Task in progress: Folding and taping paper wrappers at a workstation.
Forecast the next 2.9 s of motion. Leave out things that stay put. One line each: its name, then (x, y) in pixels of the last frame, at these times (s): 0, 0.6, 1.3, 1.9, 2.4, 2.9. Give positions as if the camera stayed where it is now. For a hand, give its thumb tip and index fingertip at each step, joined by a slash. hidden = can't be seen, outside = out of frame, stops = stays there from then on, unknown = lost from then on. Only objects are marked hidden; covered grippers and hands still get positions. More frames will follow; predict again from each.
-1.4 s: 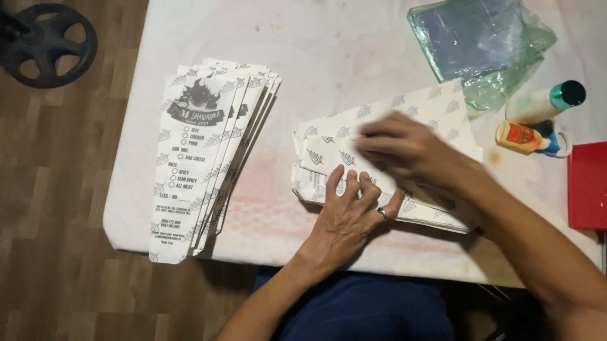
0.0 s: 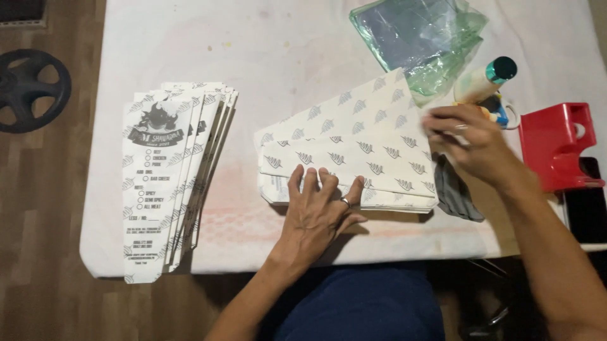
folded printed shawarma wrapper: (348, 167) (346, 164) (164, 180) stops
left hand: (364, 218)/(360, 177) (337, 176)/(338, 187) (196, 201)/(137, 199) (220, 189)/(188, 177) (329, 198)/(330, 189) (331, 197)/(331, 191)
right hand: (432, 140)/(425, 122) (458, 156)/(464, 136) (444, 158)/(452, 142) (364, 200)/(366, 189) stops

